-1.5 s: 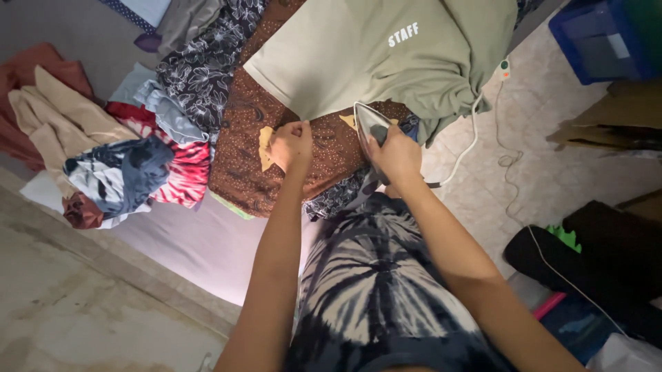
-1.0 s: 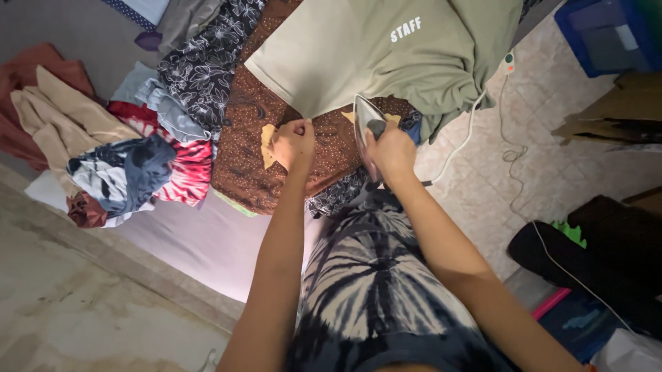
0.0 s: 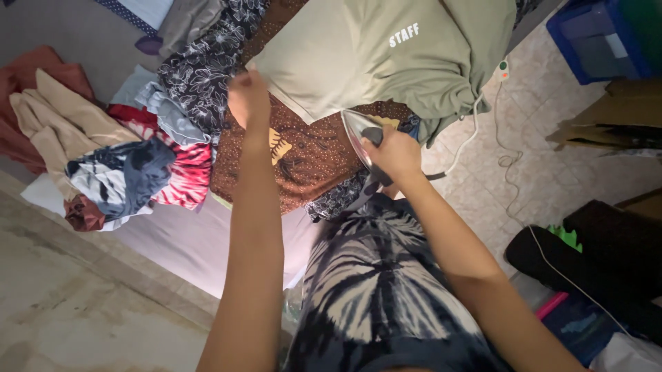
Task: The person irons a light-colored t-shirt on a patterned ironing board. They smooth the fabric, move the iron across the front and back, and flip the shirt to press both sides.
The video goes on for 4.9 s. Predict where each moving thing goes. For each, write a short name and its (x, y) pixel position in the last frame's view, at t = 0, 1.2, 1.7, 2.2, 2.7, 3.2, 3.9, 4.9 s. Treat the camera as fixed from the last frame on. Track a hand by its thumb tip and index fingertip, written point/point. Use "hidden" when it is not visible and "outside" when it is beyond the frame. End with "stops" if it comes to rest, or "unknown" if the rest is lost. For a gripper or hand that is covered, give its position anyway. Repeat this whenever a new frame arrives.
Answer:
light green t-shirt: (398, 52) (399, 41) (396, 31) (388, 27) (388, 27) (390, 24) (383, 32) (383, 32)
electric iron: (370, 143) (343, 61) (328, 64) (299, 85) (301, 67) (305, 79) (307, 77) (269, 87)
left hand: (255, 73)/(256, 82) (314, 117)/(310, 134) (251, 67)/(250, 77) (264, 102)/(264, 108) (257, 90)/(246, 80) (248, 67)/(250, 70) (257, 80)/(239, 63) (236, 133)/(227, 126)
right hand: (365, 141)/(386, 138) (339, 43)/(355, 47) (318, 53)/(332, 54) (286, 84)/(308, 78) (291, 58)/(311, 57) (286, 71)/(312, 71) (294, 73)/(315, 73) (254, 89)/(273, 83)

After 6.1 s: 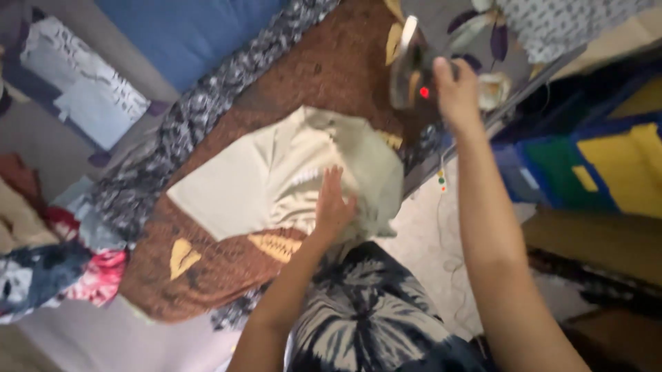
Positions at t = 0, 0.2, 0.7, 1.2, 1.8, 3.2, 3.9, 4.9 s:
light green t-shirt: (300, 181) (300, 181) (300, 181) (312, 153) (327, 182) outside (228, 158) (268, 180)
electric iron: (412, 70) outside outside outside stops
left hand: (351, 197)/(338, 171) (369, 168)/(353, 143) (363, 113)/(360, 83) (386, 131)/(382, 129) (409, 172)/(399, 166) outside (197, 245)/(185, 258) (246, 303)/(247, 310)
right hand: (441, 64)/(440, 70) (427, 3)/(420, 3) (422, 5)/(418, 2) (402, 166)/(408, 150) (401, 151)/(411, 134) (403, 113)/(401, 105) (353, 115)/(353, 104) (414, 147)/(430, 140)

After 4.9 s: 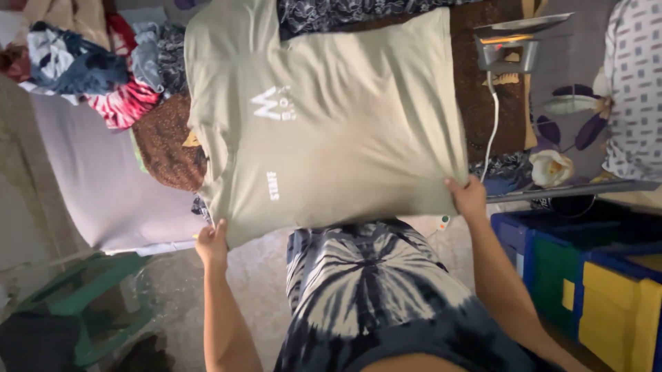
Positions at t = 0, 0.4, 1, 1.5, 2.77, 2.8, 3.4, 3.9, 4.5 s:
light green t-shirt: (321, 129) (323, 134) (339, 131) (335, 126) (331, 119) (329, 121) (314, 119) stops
left hand: (224, 221)/(219, 228) (232, 207)/(211, 203) (308, 82)/(298, 60) (289, 79)/(278, 63) (396, 35)/(393, 38) (395, 34)/(393, 38) (406, 68)/(419, 47) (427, 87)/(427, 40) (434, 84)/(421, 38)
right hand: (444, 181)/(458, 184) (433, 137)/(444, 126) (441, 47)/(446, 53) (451, 38)/(467, 28) (442, 23)/(450, 18) (434, 31)/(444, 28) (449, 25)/(450, 20) (435, 147)/(442, 150) (424, 135)/(436, 137)

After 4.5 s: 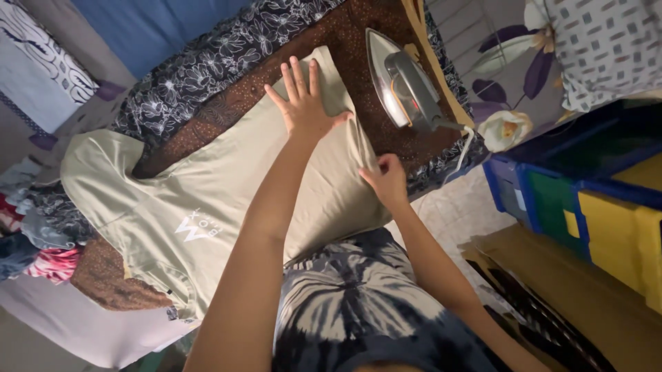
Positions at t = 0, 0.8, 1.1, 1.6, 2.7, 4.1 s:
light green t-shirt: (243, 191) (235, 189) (234, 191) (236, 193) (250, 205) (250, 205)
electric iron: (401, 85) (401, 85) (401, 85) (401, 85) (401, 85) (362, 126)
left hand: (351, 112)/(312, 63) (341, 110)/(306, 65) (334, 106)/(306, 66) (320, 103)/(318, 65) (342, 203)/(310, 167) (124, 239)/(99, 230)
right hand: (362, 172)/(378, 164) (343, 133)/(349, 130) (338, 129)/(337, 125) (316, 113)/(312, 101) (377, 147)/(393, 141) (368, 91)/(400, 91)

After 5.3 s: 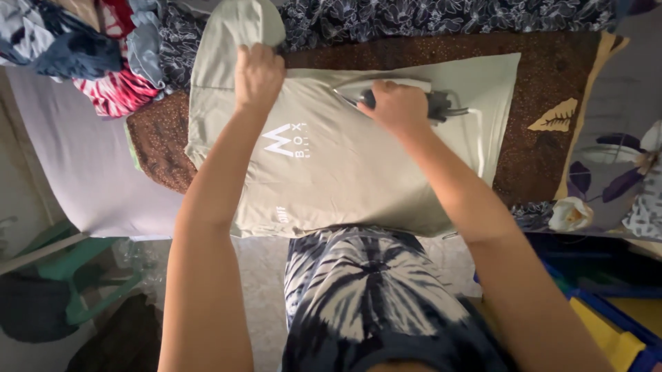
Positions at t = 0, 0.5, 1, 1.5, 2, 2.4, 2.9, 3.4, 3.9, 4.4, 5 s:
light green t-shirt: (341, 150) (339, 150) (340, 152) (340, 152) (340, 149) (336, 151) (333, 153) (340, 147) (335, 147) (334, 149) (356, 126)
electric iron: (391, 99) (385, 97) (380, 100) (360, 87) (411, 106) (413, 113) (358, 103) (343, 84) (455, 88) (484, 108) (609, 148)
left hand: (273, 63)/(269, 63) (279, 72)/(277, 75) (287, 64)/(278, 63) (288, 65)/(278, 67) (276, 59)/(270, 59) (286, 61)/(288, 62) (264, 69)/(262, 51) (197, 109)/(191, 128) (192, 109)/(185, 130) (187, 110)/(186, 131) (385, 173)/(385, 161)
right hand: (359, 98)/(384, 91) (356, 99)/(379, 90) (351, 92)/(373, 86) (332, 79)/(356, 67) (384, 95)/(410, 97) (387, 105)/(413, 105) (327, 99)/(349, 87) (318, 83)/(337, 76) (428, 88)/(461, 83) (462, 104)/(494, 110) (626, 128)/(654, 148)

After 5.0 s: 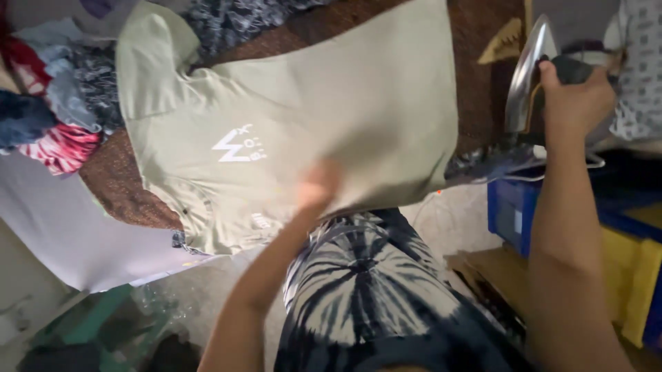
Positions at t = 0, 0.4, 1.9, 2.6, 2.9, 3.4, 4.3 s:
light green t-shirt: (290, 134) (279, 121) (284, 124) stops
electric iron: (540, 85) (578, 124) (419, 96) (415, 28) (439, 19) (364, 50) (394, 59)
left hand: (334, 172)/(329, 161) (433, 170)/(429, 175) (187, 146)/(139, 152) (190, 146)/(141, 154) (193, 149)/(146, 156) stops
right hand: (547, 60)/(579, 73) (591, 112)/(622, 124) (408, 82)/(434, 87) (416, 1)/(437, 7) outside (336, 53)/(366, 41) (375, 67)/(405, 51)

